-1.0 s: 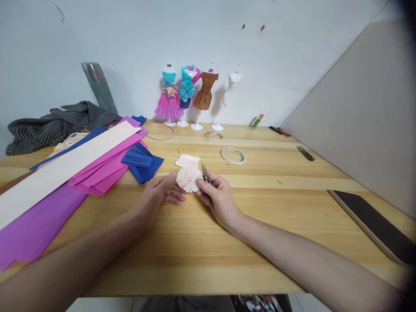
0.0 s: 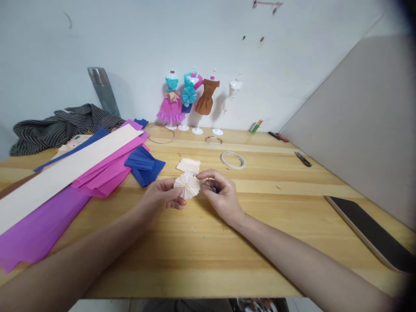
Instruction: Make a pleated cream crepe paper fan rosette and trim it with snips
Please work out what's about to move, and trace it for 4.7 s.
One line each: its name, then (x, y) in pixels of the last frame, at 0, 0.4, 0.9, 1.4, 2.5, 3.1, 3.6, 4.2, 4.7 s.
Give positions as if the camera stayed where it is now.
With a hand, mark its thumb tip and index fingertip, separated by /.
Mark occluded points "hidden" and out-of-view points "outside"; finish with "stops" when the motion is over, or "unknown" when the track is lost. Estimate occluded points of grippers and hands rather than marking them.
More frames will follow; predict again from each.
pleated cream paper rosette: (187, 185) (161, 158) (202, 104) (208, 101) (210, 100) (212, 102) (209, 100) (235, 102) (236, 98)
blue thread snips: (213, 187) (190, 190) (199, 192) stops
left hand: (189, 188)/(189, 191) (162, 160)/(162, 164) (205, 104)/(202, 110) (209, 100)/(206, 98) (207, 86)/(204, 93) (215, 97)/(211, 103) (213, 96)/(211, 102) (243, 97)/(237, 107) (236, 104)/(234, 102)
right hand: (203, 186)/(198, 180) (192, 196)/(187, 186) (220, 122)/(215, 123) (212, 103)/(213, 107) (214, 102)/(217, 109) (214, 133)/(214, 134) (211, 128)/(211, 129) (249, 107)/(250, 113) (271, 98)/(268, 111)

